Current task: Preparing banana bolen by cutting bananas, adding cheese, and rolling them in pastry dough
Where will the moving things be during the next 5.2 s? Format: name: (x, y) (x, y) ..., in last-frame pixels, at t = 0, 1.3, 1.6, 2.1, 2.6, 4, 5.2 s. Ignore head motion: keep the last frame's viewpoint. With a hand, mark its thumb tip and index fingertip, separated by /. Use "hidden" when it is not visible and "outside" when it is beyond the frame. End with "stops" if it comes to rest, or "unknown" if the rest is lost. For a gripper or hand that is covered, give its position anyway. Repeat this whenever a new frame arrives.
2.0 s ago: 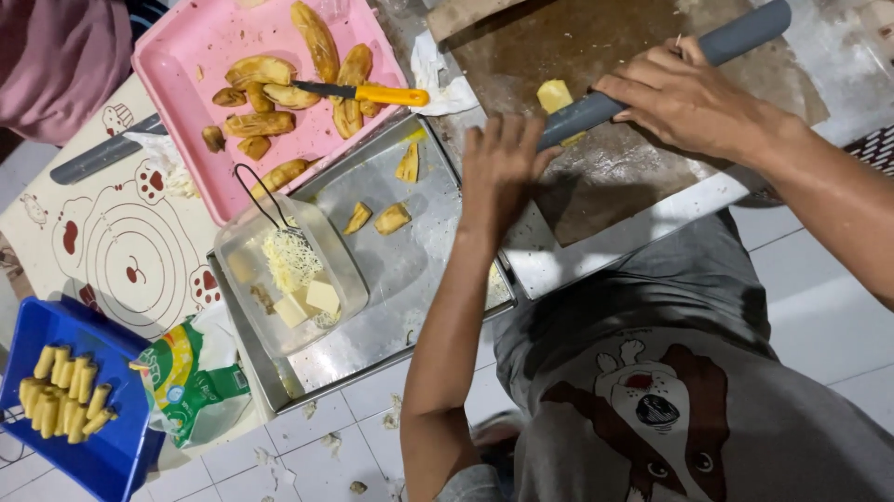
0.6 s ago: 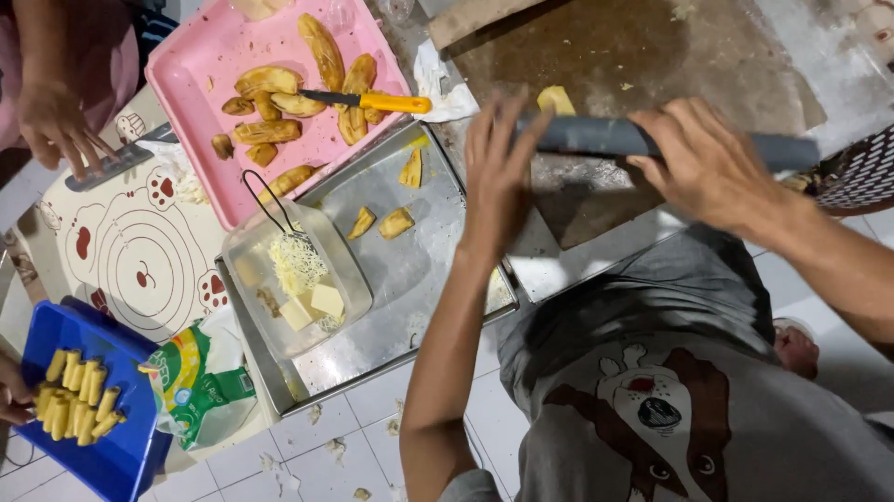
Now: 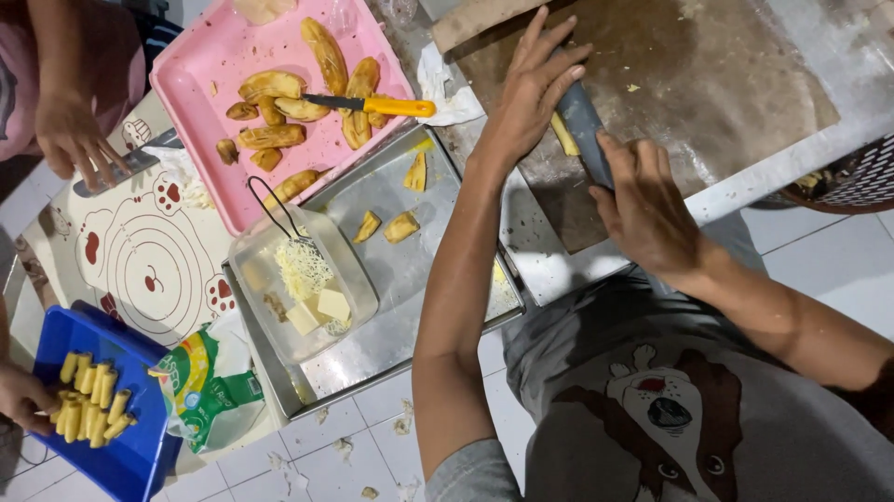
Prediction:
long gray rolling pin: (602, 163) (572, 170) (567, 178) (588, 149) (694, 177) (611, 157) (653, 134)
left hand: (582, 73)/(590, 53) (525, 107)/(545, 92) (505, 124)/(519, 91) (597, 187)/(600, 119) (615, 93)/(591, 47) (579, 96)/(583, 41) (559, 84)/(554, 21)
right hand: (594, 188)/(601, 130) (566, 206)/(550, 161) (563, 210)/(554, 147) (609, 208)/(614, 124) (700, 224)/(689, 127) (606, 185)/(632, 118) (660, 168)/(666, 105)

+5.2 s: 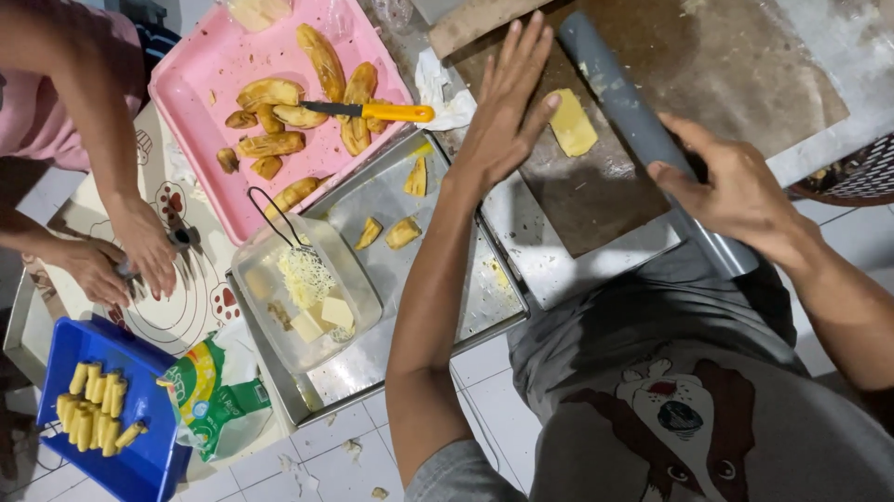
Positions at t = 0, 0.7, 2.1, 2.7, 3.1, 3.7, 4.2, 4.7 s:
long gray rolling pin: (652, 144) (610, 166) (571, 180) (599, 174) (614, 169) (648, 125) (640, 101) (631, 106)
left hand: (556, 96)/(549, 33) (572, 94)/(587, 51) (522, 128)/(514, 80) (572, 105)/(555, 47) (608, 93)/(571, 24) (665, 42)/outside (553, 157)/(533, 103) (578, 189)/(537, 135)
right hand: (660, 178)/(665, 114) (603, 196)/(613, 133) (580, 217)/(560, 161) (586, 196)/(590, 139) (608, 186)/(614, 124) (659, 160)/(656, 127) (646, 122)/(614, 89) (617, 129)/(593, 84)

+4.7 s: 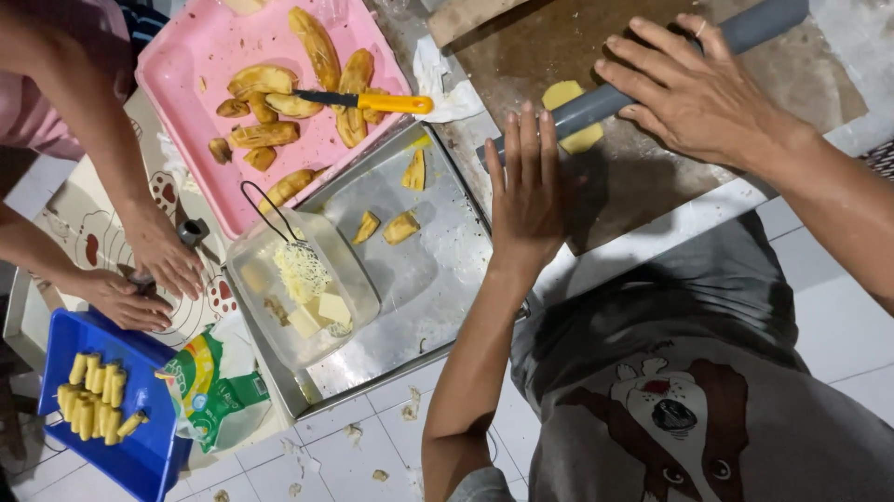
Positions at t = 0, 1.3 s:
long gray rolling pin: (644, 85) (657, 121)
left hand: (584, 174)/(543, 116) (597, 223)/(573, 173)
right hand: (629, 110)/(604, 61) (700, 154)/(637, 145)

